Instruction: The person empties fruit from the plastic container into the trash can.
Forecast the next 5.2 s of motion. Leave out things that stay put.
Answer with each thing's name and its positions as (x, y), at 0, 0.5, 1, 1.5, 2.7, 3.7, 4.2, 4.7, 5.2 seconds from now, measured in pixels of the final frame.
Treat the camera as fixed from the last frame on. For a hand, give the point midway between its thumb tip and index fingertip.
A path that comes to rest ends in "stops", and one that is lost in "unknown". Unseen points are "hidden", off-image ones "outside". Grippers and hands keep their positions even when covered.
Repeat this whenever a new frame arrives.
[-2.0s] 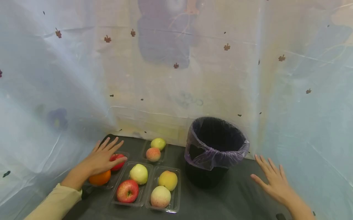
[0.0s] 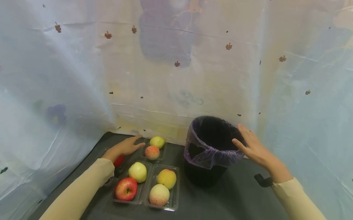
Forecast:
clear plastic container: (154, 149) (154, 149) (154, 149) (155, 150) (152, 150) (151, 140) (153, 136) (162, 130) (169, 124)
yellow lemon: (157, 142) (157, 142) (157, 142) (157, 142) (155, 143) (152, 131) (155, 125) (163, 119) (171, 113)
pink peach: (152, 153) (152, 153) (152, 153) (152, 153) (153, 154) (152, 144) (155, 139) (163, 134) (171, 129)
left hand: (141, 141) (141, 142) (141, 145) (141, 148) (139, 146) (135, 133) (138, 127) (145, 121) (153, 115)

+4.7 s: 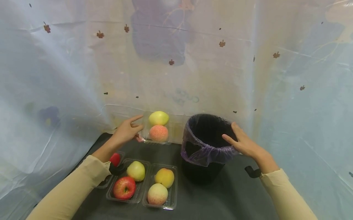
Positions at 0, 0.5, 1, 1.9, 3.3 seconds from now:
clear plastic container: (157, 129) (164, 123) (168, 117) (176, 109) (180, 106)
yellow lemon: (159, 119) (166, 112) (170, 107) (178, 99) (183, 97)
pink peach: (159, 133) (167, 128) (171, 122) (179, 114) (183, 113)
left hand: (141, 121) (148, 114) (152, 109) (163, 100) (171, 96)

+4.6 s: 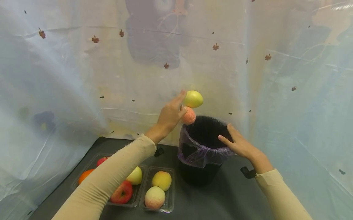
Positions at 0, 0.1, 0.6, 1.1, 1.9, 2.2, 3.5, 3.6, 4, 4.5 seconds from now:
clear plastic container: (186, 107) (186, 107) (186, 107) (180, 108) (163, 118) (158, 125) (141, 148) stops
left hand: (182, 99) (182, 100) (183, 101) (171, 100) (149, 109) (144, 117) (130, 137) (130, 137) (135, 138) (135, 139)

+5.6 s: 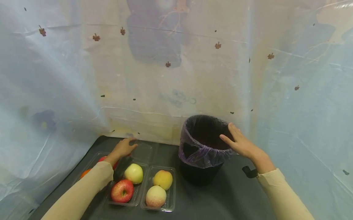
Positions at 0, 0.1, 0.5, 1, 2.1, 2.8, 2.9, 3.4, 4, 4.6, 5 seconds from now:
orange fruit: (85, 174) (85, 174) (85, 174) (85, 174) (85, 174) (85, 174) (85, 174) (91, 179) (92, 179) stops
left hand: (134, 142) (133, 143) (131, 145) (126, 145) (100, 151) (89, 160) (89, 160) (90, 162) (92, 161) (93, 158) (93, 157)

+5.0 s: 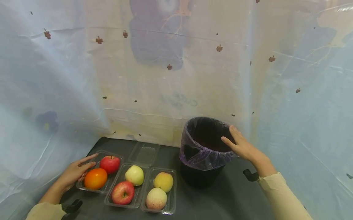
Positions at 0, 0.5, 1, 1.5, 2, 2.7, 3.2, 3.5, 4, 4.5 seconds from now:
clear plastic container: (102, 172) (101, 167) (99, 162) (108, 156) (117, 151) (133, 144) (144, 140) (148, 137) (155, 127) (161, 121)
small red apple: (110, 164) (108, 159) (106, 153) (113, 146) (123, 141) (139, 133) (150, 129) (154, 126) (160, 118) (165, 110)
orange fruit: (95, 178) (96, 174) (96, 168) (105, 161) (115, 157) (130, 149) (141, 145) (146, 142) (154, 132) (161, 124)
left hand: (94, 158) (90, 155) (89, 148) (96, 142) (104, 138) (120, 130) (132, 124) (137, 121) (144, 112) (149, 105)

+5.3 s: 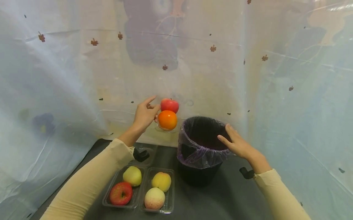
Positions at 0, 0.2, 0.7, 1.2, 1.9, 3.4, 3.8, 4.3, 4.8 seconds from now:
clear plastic container: (167, 116) (168, 114) (173, 112) (175, 111) (180, 109) (184, 110) (183, 110) (177, 112) (165, 116)
small red apple: (169, 106) (171, 104) (176, 103) (178, 102) (183, 101) hidden hidden hidden hidden
orange fruit: (167, 120) (169, 118) (175, 118) (177, 117) (183, 117) hidden hidden hidden hidden
left hand: (155, 100) (158, 98) (165, 97) (168, 96) (177, 93) (180, 97) (176, 98) (167, 99) (152, 104)

